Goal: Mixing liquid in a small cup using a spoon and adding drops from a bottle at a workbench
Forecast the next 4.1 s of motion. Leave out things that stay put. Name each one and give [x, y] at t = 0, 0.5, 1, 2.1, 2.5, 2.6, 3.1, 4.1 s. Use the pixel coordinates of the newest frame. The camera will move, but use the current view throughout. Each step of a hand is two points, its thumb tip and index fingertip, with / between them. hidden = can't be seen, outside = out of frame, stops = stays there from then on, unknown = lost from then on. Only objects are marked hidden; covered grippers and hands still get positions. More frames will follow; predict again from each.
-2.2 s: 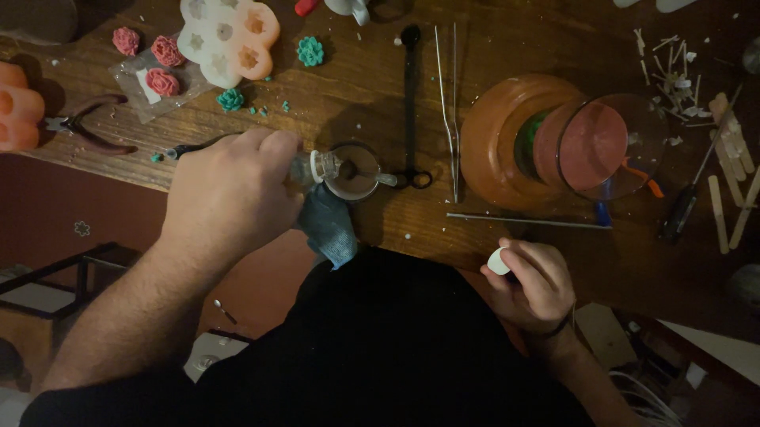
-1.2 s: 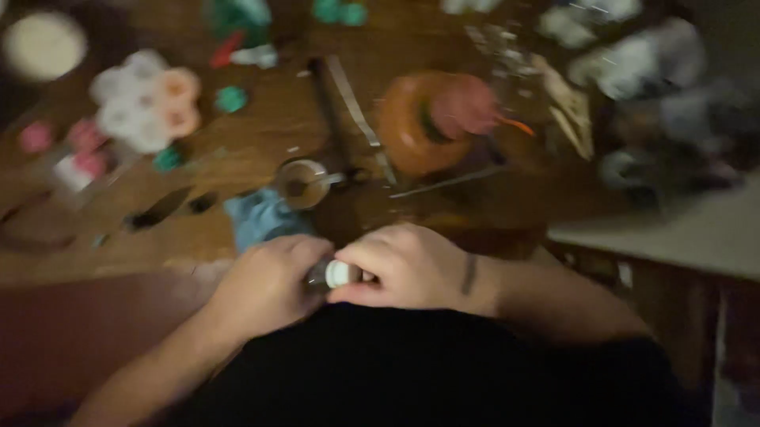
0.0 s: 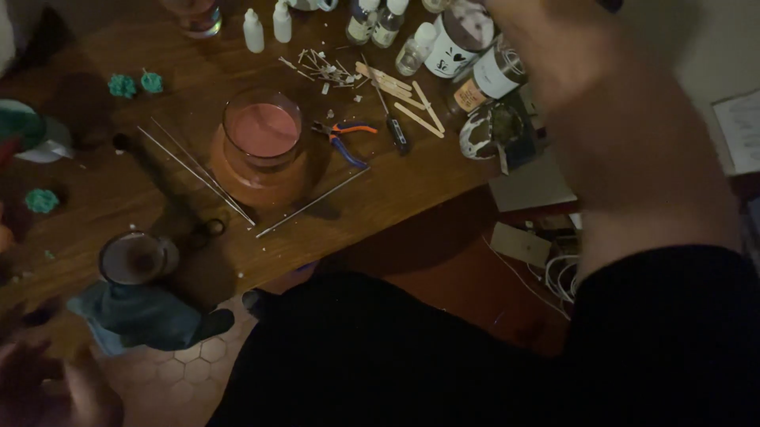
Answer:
metal spoon: [158, 254] [158, 254] [158, 254] [107, 260] [109, 267] [107, 257] [109, 267] [113, 261]
blue cloth: [137, 318] [137, 318] [158, 300] [198, 299] stops
left hand: [84, 336]/[31, 334] [59, 372]/[43, 362] [137, 319]/[71, 295] [134, 301]/[110, 289] stops

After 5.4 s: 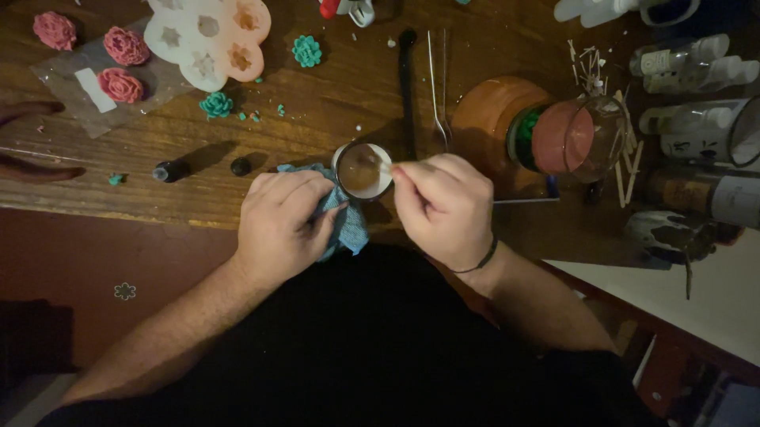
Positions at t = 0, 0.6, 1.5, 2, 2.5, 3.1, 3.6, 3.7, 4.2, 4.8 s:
metal spoon: [384, 166] [374, 158] [376, 173] [370, 180] [390, 158] [389, 171] stops
blue cloth: [343, 216] [344, 217] [345, 218] [343, 218] [350, 210] [323, 221] stops
small dark dropper bottle: [170, 171] [170, 171] [170, 171] [170, 171] [170, 171] [170, 171] [166, 177] [157, 177] [306, 277] [632, 275]
orange and blue pliers: [552, 187] [552, 187] [552, 187] [552, 187] [552, 187] [552, 187] [552, 187] [552, 187] [573, 173] [649, 261]
left hand: [338, 203]/[334, 185] [338, 203]/[333, 184] [340, 202]/[334, 184] [339, 201]/[334, 182] [344, 203]/[333, 177] [170, 221]/[142, 212] [200, 190]/[153, 169] [186, 185]/[162, 176] [319, 267]/[315, 250] [634, 283]/[650, 263]
right hand: [395, 169]/[386, 167] [389, 168]/[382, 167] [392, 164]/[385, 166] [388, 168]/[382, 176] [380, 179]/[407, 142] [332, 243]/[331, 233] [359, 292]/[365, 270] [390, 308]/[389, 286] [553, 190]/[597, 161] [653, 253]/[628, 232]

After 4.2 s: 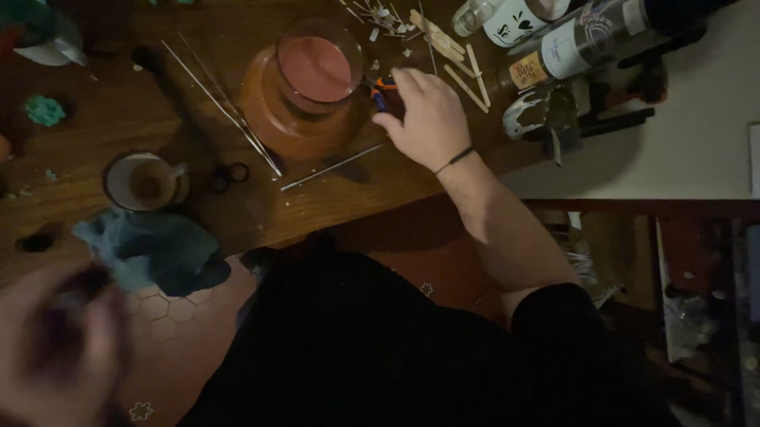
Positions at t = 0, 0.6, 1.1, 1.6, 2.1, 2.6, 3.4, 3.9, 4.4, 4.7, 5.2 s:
small dark dropper bottle: [69, 302] [423, 154] [454, 135] [458, 135] [449, 134] [437, 140] [329, 227] [61, 239] [89, 191] [101, 181] [107, 183]
orange and blue pliers: [380, 91] [463, 134] [483, 133] [481, 134] [471, 130] [467, 149] [437, 130] [421, 137] [417, 135] stops
left hand: [103, 289]/[77, 273] [435, 161]/[441, 134] [463, 139]/[473, 118] [463, 138]/[473, 115] [455, 139]/[463, 117] [436, 146]/[450, 126] [317, 235]/[338, 203] [81, 240]/[43, 228] [105, 201]/[86, 184] [96, 190]/[85, 171] [93, 197]/[84, 173]
right hand: [376, 117]/[396, 70] [454, 125]/[431, 118] [489, 129]/[446, 123] [488, 132]/[452, 141] [476, 132]/[456, 146] [471, 136]/[449, 165] [432, 141]/[441, 109] [425, 140]/[432, 113] stops

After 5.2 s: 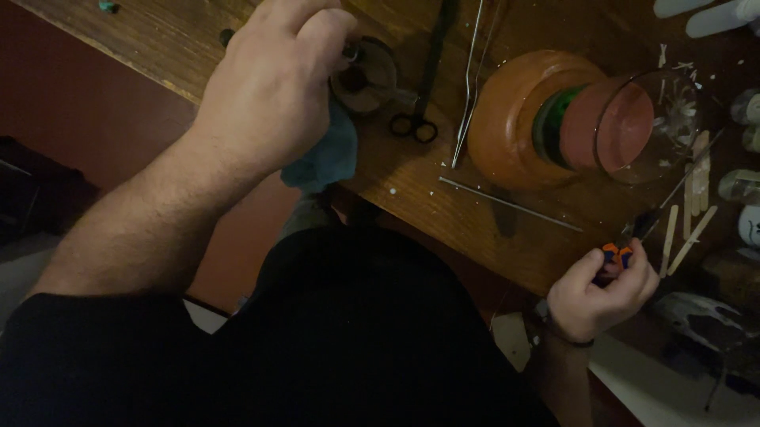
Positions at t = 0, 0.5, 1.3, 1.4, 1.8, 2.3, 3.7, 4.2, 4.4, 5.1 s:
small dark dropper bottle: [350, 53] [349, 49] [329, 47] [328, 45] [293, 8] outside [184, 109] [159, 120] [173, 131] outside
small black cap: [227, 38] [227, 38] [227, 38] [227, 38] [227, 38] [227, 38] [231, 116] hidden hidden hidden
orange and blue pliers: [617, 254] [615, 254] [616, 253] [616, 254] [607, 247] hidden [595, 251] stops
left hand: [326, 54]/[344, 28] [328, 50]/[342, 31] [323, 45]/[337, 28] [332, 45]/[335, 28] [303, 30]/outside outside [186, 120]/[211, 100] [176, 142]/[192, 109] [171, 147]/[179, 122] outside
right hand: [601, 255]/[635, 242] [600, 254]/[636, 242] [604, 254]/[636, 241] [601, 252]/[636, 240] [597, 249]/[632, 239] [563, 224]/[537, 222] [144, 108]/[203, 107] [164, 114]/[209, 147] [198, 103]/[216, 165] [346, 160]/[342, 163]

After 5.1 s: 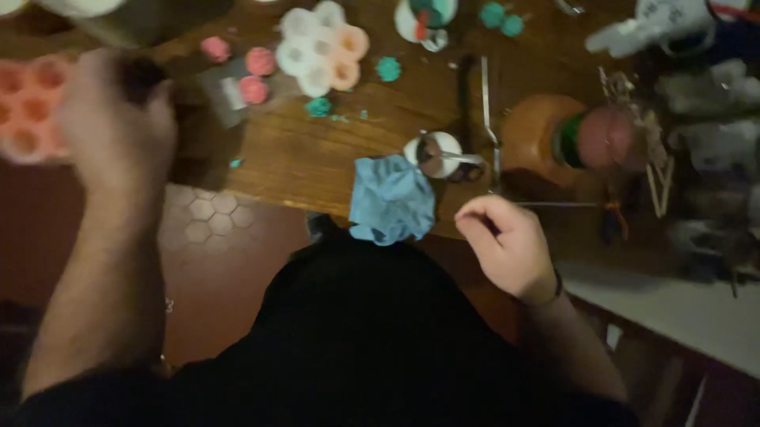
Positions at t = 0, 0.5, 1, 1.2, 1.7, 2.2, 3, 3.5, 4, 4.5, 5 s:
metal spoon: [457, 157] [457, 161] [448, 154] [454, 152] [450, 164] [449, 168] [449, 165] [450, 165] [445, 166] [449, 153] [445, 156]
blue cloth: [391, 199] [391, 199] [407, 201] [406, 200] [408, 201] [410, 200] [411, 202] stops
small dark dropper bottle: [137, 74] [165, 82] stops
left hand: [161, 86]/[134, 60] [383, 216]/[357, 179] [427, 190]/[412, 172] [424, 187]/[410, 172] [422, 184]/[412, 172] [422, 182]/[413, 173] [419, 184]/[412, 177] [416, 187]/[414, 178] [415, 190]/[415, 179] [415, 189]/[412, 177] [422, 187]/[412, 179]
right hand: [463, 217]/[459, 219] [474, 166]/[490, 158] [460, 156]/[459, 150] [478, 152]/[474, 149] [468, 154]/[468, 157] [466, 156]/[463, 161] [468, 155]/[463, 163] [467, 161]/[458, 163] [467, 157]/[454, 158] [470, 149]/[462, 150] [468, 145]/[469, 161]

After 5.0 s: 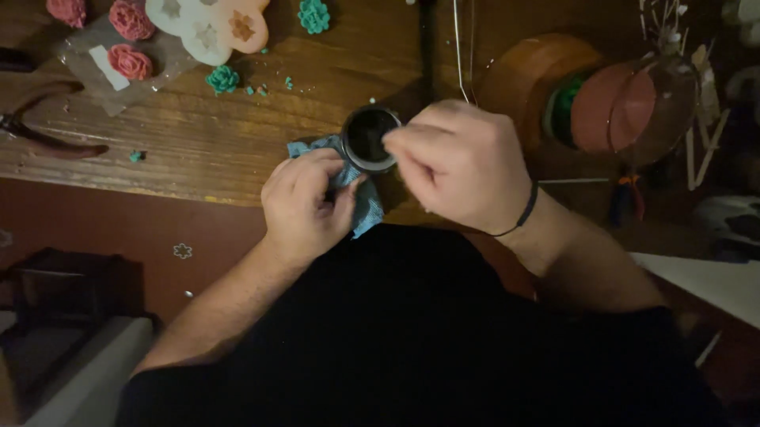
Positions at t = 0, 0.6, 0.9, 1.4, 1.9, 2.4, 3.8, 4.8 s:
small white enamel cup: [372, 138] [374, 140] [375, 140] [377, 141] [376, 142] [376, 142] [355, 130] [363, 133]
metal spoon: [380, 140] [395, 135] [398, 128] [392, 133] [390, 131] hidden [391, 142] [392, 159]
blue cloth: [359, 192] [362, 196] [362, 196] [362, 197] [361, 197] [360, 197] [347, 202] [343, 203]
right hand: [397, 135]/[399, 156] [423, 138]/[420, 159] [417, 122]/[417, 140] [411, 125]/[422, 152] [416, 133]/[414, 155] [413, 144]/[417, 171] [437, 145]/[426, 137] [445, 182]/[436, 176]

